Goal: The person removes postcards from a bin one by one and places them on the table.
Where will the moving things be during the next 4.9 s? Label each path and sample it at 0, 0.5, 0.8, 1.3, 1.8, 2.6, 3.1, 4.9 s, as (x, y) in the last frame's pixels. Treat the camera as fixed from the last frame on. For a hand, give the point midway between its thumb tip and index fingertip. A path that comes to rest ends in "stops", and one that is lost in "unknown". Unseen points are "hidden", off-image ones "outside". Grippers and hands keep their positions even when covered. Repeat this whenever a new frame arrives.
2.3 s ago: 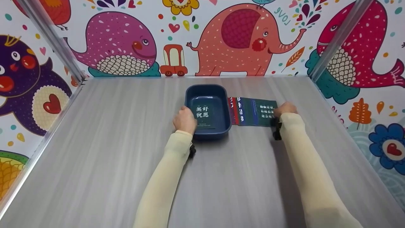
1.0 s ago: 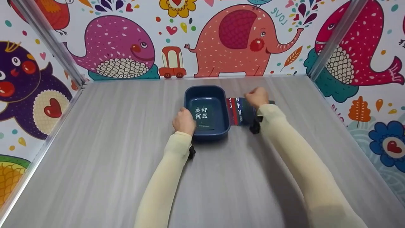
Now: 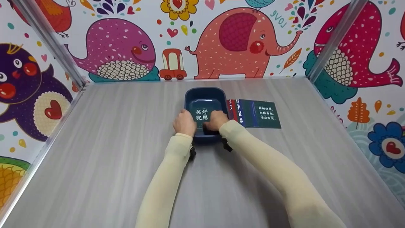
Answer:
dark green postcard with four large white characters: (202, 117) (202, 117) (202, 118) (202, 117) (201, 116) (200, 116) (214, 104) (270, 113)
right hand: (207, 126) (206, 126) (207, 125) (209, 123) (212, 120) (211, 121) (225, 109) (281, 118)

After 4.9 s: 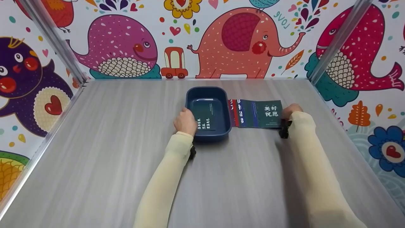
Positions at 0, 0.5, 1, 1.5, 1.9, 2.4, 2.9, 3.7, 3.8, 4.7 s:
right hand: (282, 119) (282, 120) (282, 119) (245, 108) (217, 118) (209, 127) (206, 125) (208, 124) (208, 123) (212, 117)

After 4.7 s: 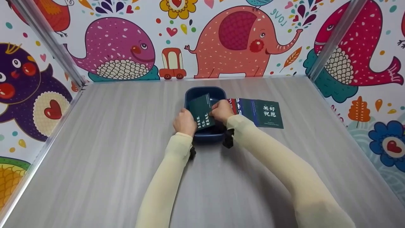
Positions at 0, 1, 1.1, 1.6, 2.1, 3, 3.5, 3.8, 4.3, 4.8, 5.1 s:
dark green postcard with columns of white text: (202, 112) (251, 96) (255, 99) (270, 110) (273, 113) stops
right hand: (211, 116) (261, 101) (266, 103) (281, 113) (283, 115) (283, 118) (284, 118) unknown

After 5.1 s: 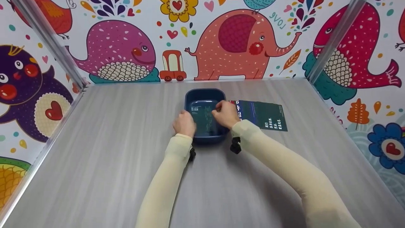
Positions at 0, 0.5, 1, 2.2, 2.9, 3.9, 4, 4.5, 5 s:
dark green postcard with small text and faint outlines: (203, 118) (203, 118) (202, 118) (201, 118) (203, 117) (207, 113) (209, 110) (232, 100) (269, 107)
right hand: (215, 112) (209, 122) (207, 123) (204, 127) (207, 124) (216, 115) (219, 112) (243, 103) (278, 108)

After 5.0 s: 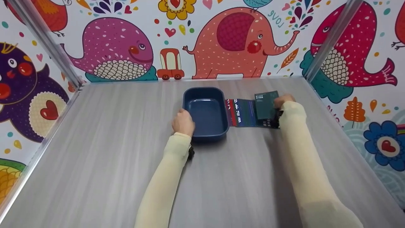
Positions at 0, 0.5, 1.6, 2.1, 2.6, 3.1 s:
dark green postcard with small text and faint outlines: (267, 105) (272, 111) (271, 115) (271, 115) (270, 115) (267, 117)
right hand: (277, 106) (281, 113) (281, 118) (280, 118) (279, 118) (273, 102)

